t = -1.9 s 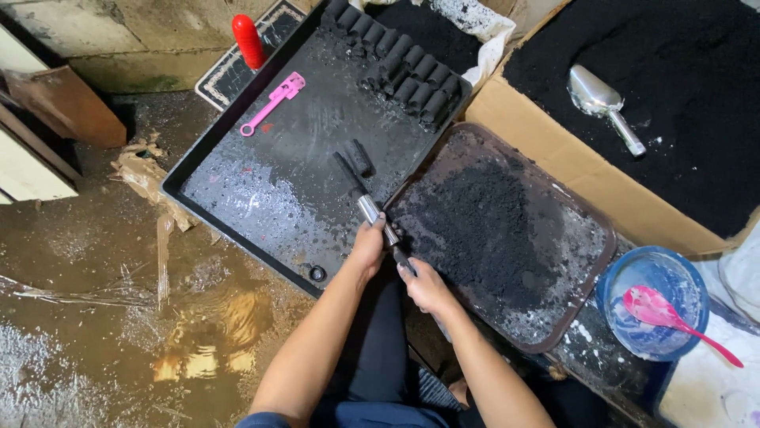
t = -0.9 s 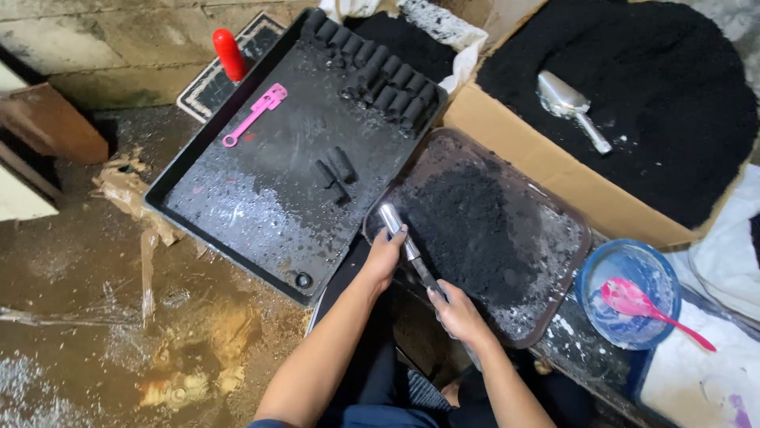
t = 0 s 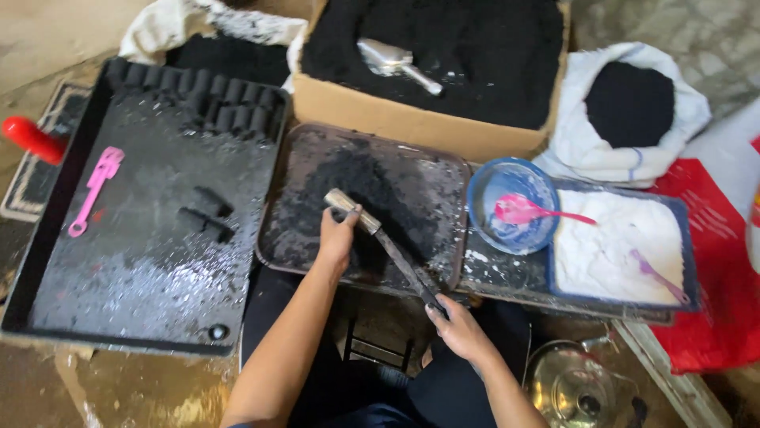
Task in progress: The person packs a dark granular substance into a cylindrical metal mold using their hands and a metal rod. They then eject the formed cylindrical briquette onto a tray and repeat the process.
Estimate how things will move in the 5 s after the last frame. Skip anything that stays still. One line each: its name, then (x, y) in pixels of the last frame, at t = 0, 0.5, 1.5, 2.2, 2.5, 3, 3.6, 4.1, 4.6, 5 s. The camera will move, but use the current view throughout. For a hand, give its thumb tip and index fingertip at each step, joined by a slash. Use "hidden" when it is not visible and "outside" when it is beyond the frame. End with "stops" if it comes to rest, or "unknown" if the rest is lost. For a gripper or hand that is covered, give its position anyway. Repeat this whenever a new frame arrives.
cylindrical metal mold: (351, 210) (360, 209) (361, 224) (333, 233) (318, 240) (327, 238) (317, 240) (291, 242) (271, 242) (266, 243)
long dark metal rod: (418, 281) (456, 267) (446, 242) stops
left hand: (359, 207)/(348, 205) (376, 214)/(360, 201) (373, 232)/(354, 210) (346, 240)/(338, 222) (330, 243)/(320, 224) (335, 245)/(321, 222) (329, 246)/(321, 232) (306, 246)/(293, 234) (288, 246)/(270, 237) (279, 240)/(264, 237)
right hand: (427, 305)/(436, 295) (446, 278)/(453, 273) (440, 275)/(457, 256) (446, 273)/(458, 248) (435, 271)/(445, 244) (389, 246)/(399, 226) (353, 235)/(379, 196) (366, 242)/(372, 202) (336, 248)/(331, 241) (316, 261)/(307, 256)

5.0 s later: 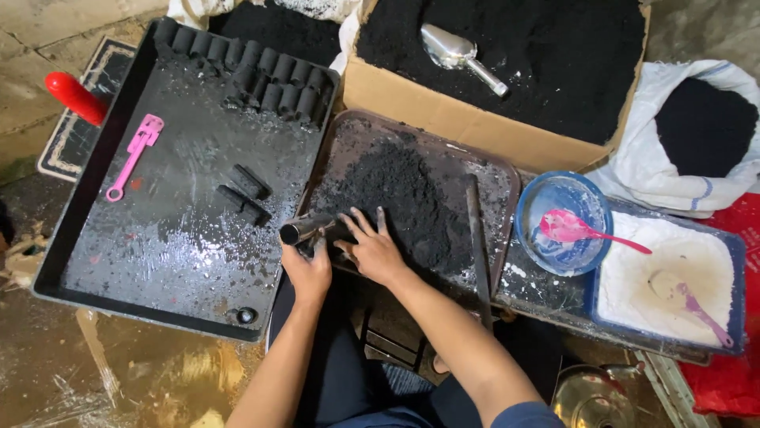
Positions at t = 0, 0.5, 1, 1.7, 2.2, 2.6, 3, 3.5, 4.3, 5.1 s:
cylindrical metal mold: (304, 229) (334, 234) (351, 241) (354, 244) (359, 245) (357, 251) (375, 248) (367, 241) (334, 189) (331, 189)
left hand: (317, 228)/(301, 223) (351, 234)/(333, 221) (363, 246)/(345, 226) (367, 248)/(354, 227) (367, 254)/(357, 229) (371, 253)/(363, 232) (386, 253)/(375, 231) (376, 249)/(366, 225) (344, 203)/(315, 178) (379, 221)/(379, 172)
right hand: (346, 251)/(337, 244) (423, 258)/(445, 228) (427, 234)/(431, 214) (396, 230)/(423, 204) (416, 206)/(419, 186) (387, 219)/(413, 183) (414, 214)/(408, 197) (421, 228)/(415, 198) (406, 221)/(407, 199) (416, 219)/(429, 198)

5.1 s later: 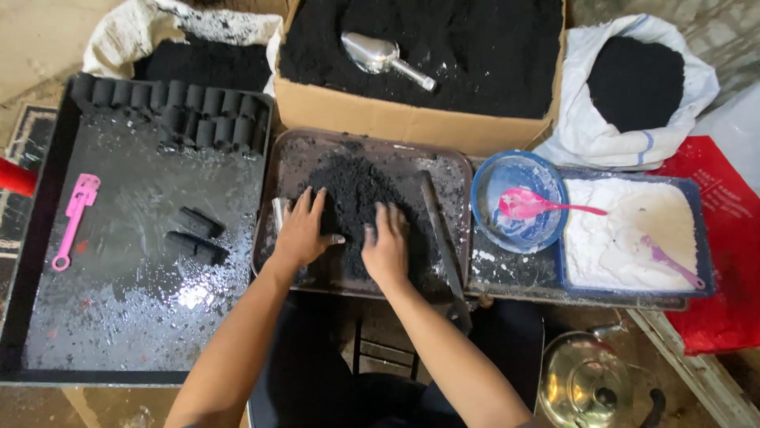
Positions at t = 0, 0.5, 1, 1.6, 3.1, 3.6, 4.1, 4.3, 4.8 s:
cylindrical metal mold: (280, 214) (280, 214) (280, 214) (278, 217) (354, 256) (413, 291) (414, 285) (414, 262) (416, 259)
left hand: (334, 238)/(324, 190) (331, 248)/(325, 188) (332, 240)/(318, 190) (286, 227)/(263, 207) (364, 274)/(348, 243) (416, 305)/(411, 272) (418, 299)/(411, 270) (421, 275)/(412, 247) (421, 268)/(418, 242)
right hand: (368, 230)/(377, 206) (349, 240)/(366, 206) (356, 212)/(349, 188) (351, 216)/(344, 196) (377, 212)/(377, 194) (392, 253)/(374, 204) (379, 222)/(371, 197) (404, 215)/(392, 197) (368, 236)/(359, 216)

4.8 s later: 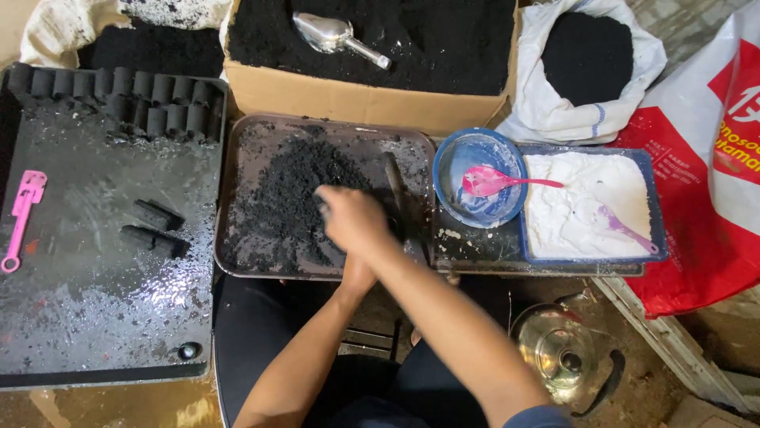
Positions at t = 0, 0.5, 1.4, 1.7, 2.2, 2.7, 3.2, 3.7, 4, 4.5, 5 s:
cylindrical metal mold: (377, 237) (378, 233) (391, 229) (391, 226) (380, 229) stops
left hand: (386, 246)/(381, 221) (383, 245)/(377, 220) (354, 244)/(344, 212) (351, 237)/(356, 200) (344, 231)/(347, 218) (327, 221)/(329, 203) (329, 251)/(339, 211) (317, 225)/(325, 210) (316, 215)/(324, 208) (339, 203)/(352, 198) (366, 215)/(381, 209)
right hand: (324, 213)/(314, 194) (390, 213)/(379, 198) (381, 236)/(389, 215) (381, 236)/(393, 215) (375, 240)/(387, 218) stops

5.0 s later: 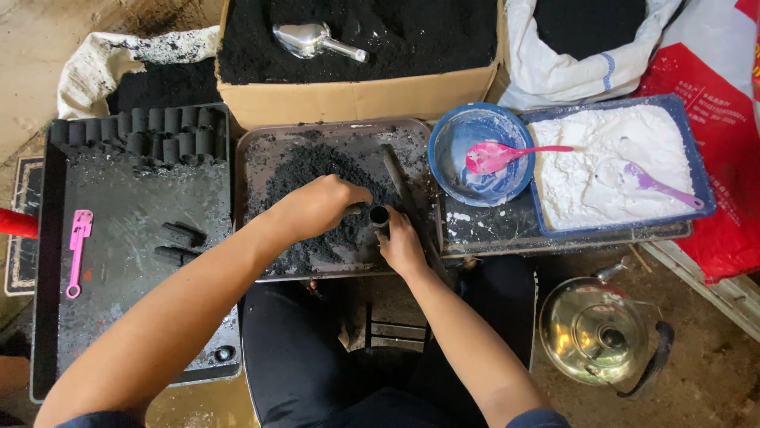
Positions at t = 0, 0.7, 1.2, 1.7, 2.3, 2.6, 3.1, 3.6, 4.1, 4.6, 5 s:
left hand: (354, 208)/(370, 201) (369, 211)/(373, 211) (372, 210)/(376, 210) (369, 211)/(389, 214) (366, 210)/(389, 212) (372, 215)/(394, 208) (349, 260)/(335, 207) (351, 237)/(349, 214) (333, 219)/(338, 212) (341, 198)/(353, 193) (362, 203)/(372, 197)

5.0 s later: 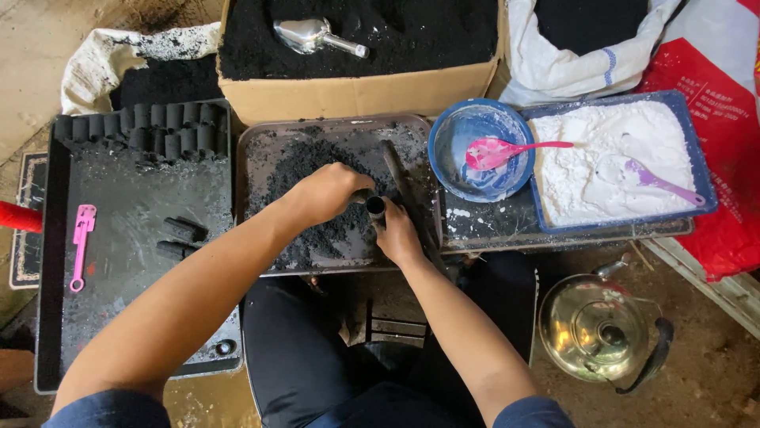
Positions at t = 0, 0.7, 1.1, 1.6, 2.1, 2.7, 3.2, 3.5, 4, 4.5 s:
left hand: (360, 197)/(370, 190) (362, 200)/(370, 200) (366, 197)/(380, 194) (367, 198)/(390, 195) (363, 198)/(386, 196) (363, 196)/(390, 197) (366, 203)/(396, 196) (372, 205)/(393, 195) (328, 252)/(342, 213) (322, 255)/(324, 237)

